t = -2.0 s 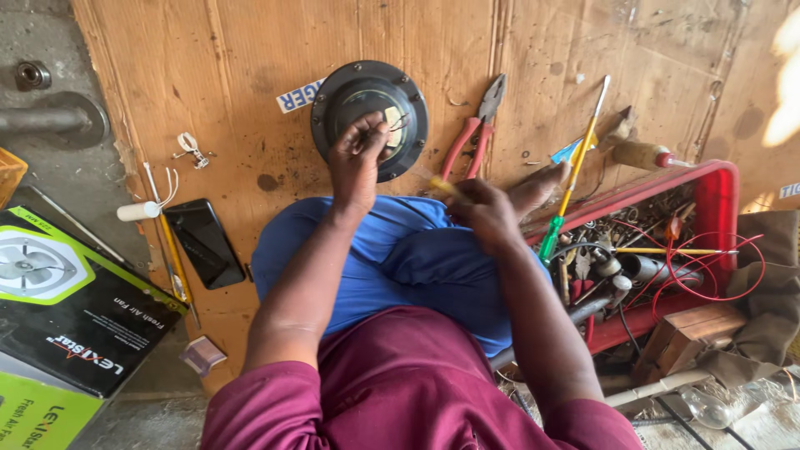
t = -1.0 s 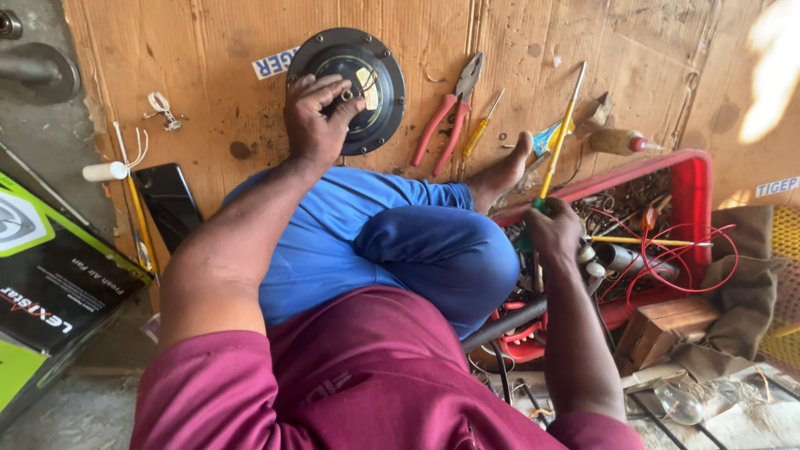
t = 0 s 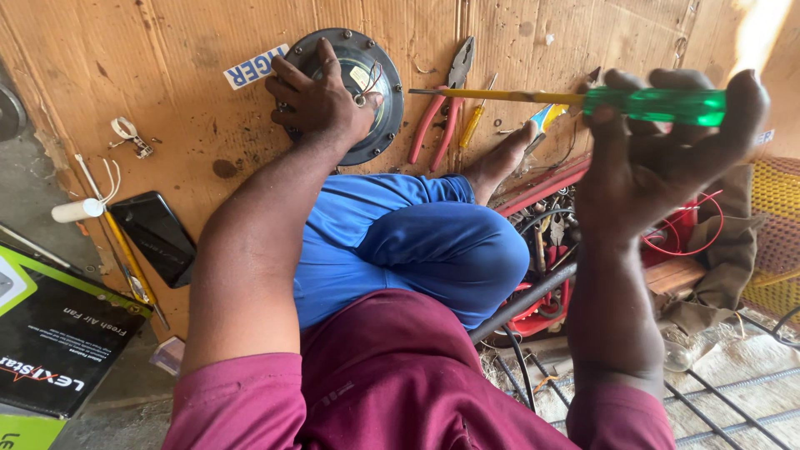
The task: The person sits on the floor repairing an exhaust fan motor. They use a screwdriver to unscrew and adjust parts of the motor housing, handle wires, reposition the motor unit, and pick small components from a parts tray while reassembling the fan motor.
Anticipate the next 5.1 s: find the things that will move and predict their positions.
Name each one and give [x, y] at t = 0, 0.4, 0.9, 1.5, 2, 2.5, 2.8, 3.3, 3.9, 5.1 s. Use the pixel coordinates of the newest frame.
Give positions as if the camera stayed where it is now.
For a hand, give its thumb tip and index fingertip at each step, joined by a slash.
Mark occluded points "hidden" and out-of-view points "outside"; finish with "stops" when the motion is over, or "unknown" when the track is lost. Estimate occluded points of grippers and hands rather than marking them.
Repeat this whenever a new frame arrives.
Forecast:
long green-handled screwdriver: [569, 99] [542, 95] [541, 90] [521, 83] [463, 106] [460, 119] [456, 122] [467, 130] [493, 103] [582, 134]
left hand: [376, 101]/[319, 39] [375, 103]/[319, 40] [375, 104]/[319, 40] [374, 104]/[320, 41] [367, 111]/[324, 47] [365, 110]/[359, 96] [366, 110]/[357, 94] [365, 112]/[351, 95] [365, 113]/[353, 95] [359, 113]/[264, 48]
right hand: [602, 119]/[744, 98] [566, 107]/[682, 80] [567, 103]/[677, 79] [606, 83]/[647, 72] [578, 92]/[547, 102] [581, 133]/[554, 133] [577, 137]/[566, 126] [611, 110]/[566, 115] [473, 116]/[503, 84] [637, 124]/[731, 81]

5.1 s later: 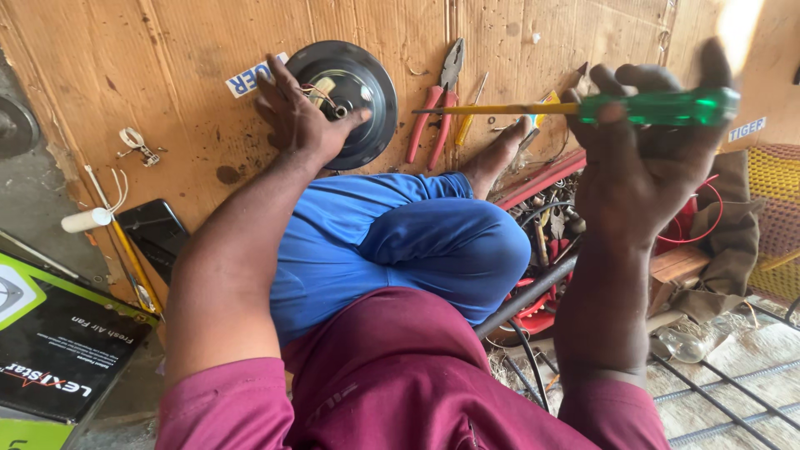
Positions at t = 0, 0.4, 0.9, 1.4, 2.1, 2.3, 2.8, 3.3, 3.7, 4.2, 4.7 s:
long green-handled screwdriver: [575, 109] [554, 89] [527, 72] [495, 65] [446, 86] [483, 58] [501, 60] [481, 76] [490, 74] [621, 52] [524, 80]
left hand: [360, 120]/[268, 60] [366, 122]/[297, 54] [370, 121]/[301, 52] [370, 121]/[302, 53] [373, 115]/[303, 45] [366, 122]/[298, 49] [365, 122]/[298, 52] [366, 122]/[300, 53] [366, 123]/[299, 53] [359, 155]/[264, 99] [355, 121]/[354, 102]
right hand: [629, 101]/[716, 54] [585, 97]/[696, 62] [552, 79]/[635, 44] [516, 67]/[589, 29] [544, 79]/[521, 85] [536, 18]/[526, 30] [469, 45]/[508, 4] [457, 84]/[476, 45] [466, 82]/[488, 34] [626, 39]/[702, 1] [552, 91]/[647, 44]

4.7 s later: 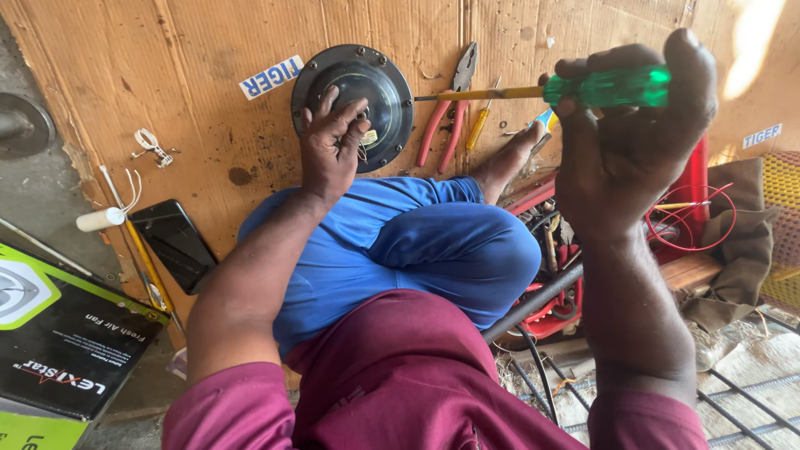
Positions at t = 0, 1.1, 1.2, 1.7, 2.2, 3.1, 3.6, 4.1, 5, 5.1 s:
long green-handled screwdriver: [544, 91] [498, 100] [508, 92] [503, 98] [467, 120] [494, 104] stops
left hand: [368, 124]/[367, 105] [377, 119]/[371, 106] [377, 120]/[372, 107] [377, 120]/[371, 107] [373, 120]/[374, 110] [358, 117]/[310, 76] [356, 113]/[326, 84] [354, 113]/[325, 84] [373, 122]/[352, 99] [377, 124]/[362, 103]
right hand: [571, 103]/[673, 61] [520, 112]/[565, 88] [529, 104]/[584, 75] [525, 112]/[577, 84] [576, 124]/[544, 148] [504, 95]/[551, 85] [498, 98]/[551, 88] [497, 109]/[553, 89] [489, 120]/[548, 85] [490, 120]/[546, 84]

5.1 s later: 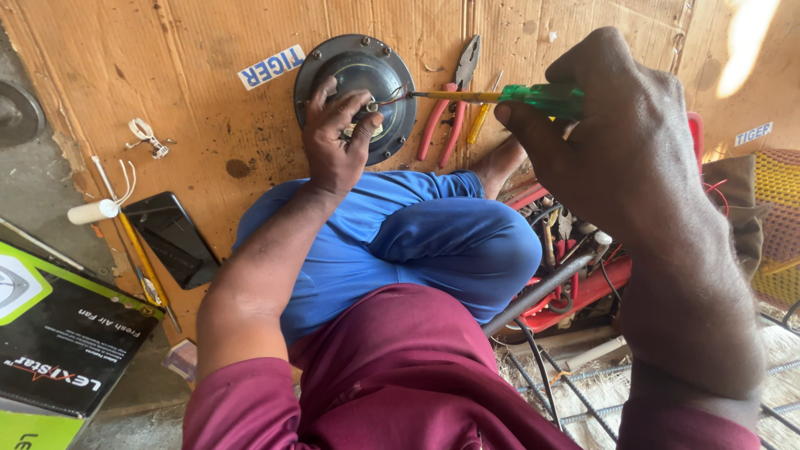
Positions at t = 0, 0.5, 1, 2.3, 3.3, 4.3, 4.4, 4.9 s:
black round fan motor: [355, 100] [355, 100] [355, 98] [356, 101] [388, 102] [355, 100] stops
long green-handled screwdriver: [500, 98] [502, 98] [497, 98] [552, 107] [539, 105] stops
left hand: [380, 116]/[365, 95] [386, 109]/[378, 100] [396, 105]/[357, 110] [416, 107]/[394, 106] [436, 102]/[434, 114] [399, 123]/[394, 108] stops
right hand: [504, 111]/[562, 77] [508, 111]/[566, 77] [503, 113]/[557, 82] [491, 196]/[487, 186] [471, 161]/[460, 151] [504, 261]/[500, 251] stops

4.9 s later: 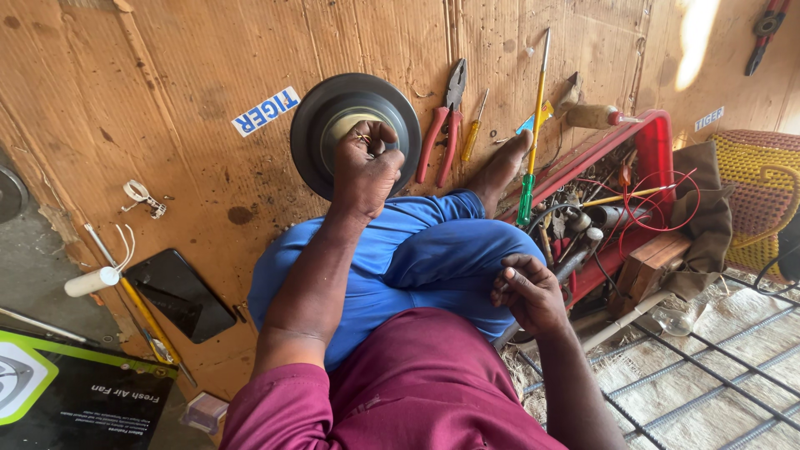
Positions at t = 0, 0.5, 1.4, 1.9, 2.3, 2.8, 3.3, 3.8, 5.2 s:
black round fan motor: [355, 138] [351, 137] [349, 133] [346, 132] [348, 132] [344, 132] [342, 131] [339, 131] [335, 127]
left hand: [400, 155]/[393, 139] [396, 154]/[389, 138] [393, 152]/[385, 134] [391, 150]/[384, 133] [391, 151]/[384, 133] [386, 152]/[378, 134] [383, 153]/[376, 134] stops
right hand: [512, 272]/[506, 262] [512, 273]/[507, 262] [515, 271]/[508, 260] [514, 270]/[507, 259] [516, 270]/[509, 259] [511, 270]/[506, 258] [510, 267]/[503, 257] [506, 265]/[498, 255] [428, 134]/[383, 146]

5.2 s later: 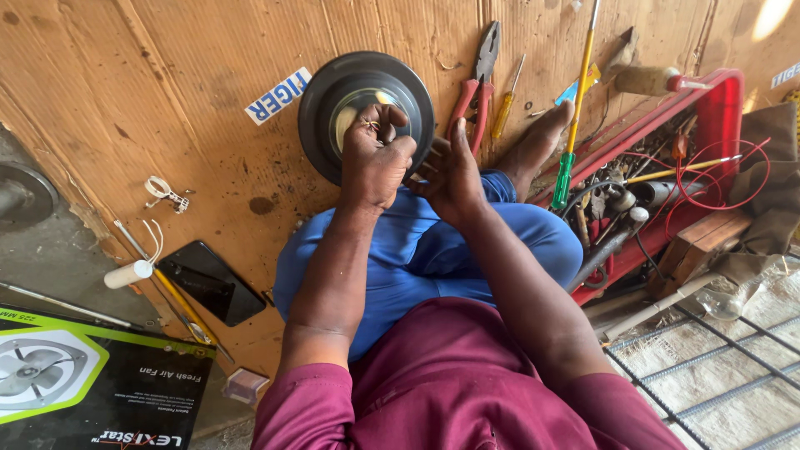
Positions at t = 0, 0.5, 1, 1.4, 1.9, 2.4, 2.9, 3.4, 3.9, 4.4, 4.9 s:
black round fan motor: [366, 120] [368, 110] [369, 108] [369, 108] [340, 103] [365, 111] [351, 117] [345, 118] stops
left hand: [411, 142]/[403, 124] [407, 135]/[399, 117] [416, 129]/[407, 106] [351, 139]/[318, 104] [278, 108]/[280, 98] [299, 123]/[298, 119] [280, 136]/[283, 131] [271, 137]/[277, 133] stops
right hand: [462, 122]/[414, 134] [456, 131]/[408, 142] [437, 127]/[404, 142] [568, 148]/[577, 136] [533, 111]/[541, 104] [420, 85]/[424, 67] [409, 88]/[401, 81] [401, 91]/[405, 94] [404, 89]/[405, 87] [399, 92]/[411, 100] [406, 91]/[411, 87]

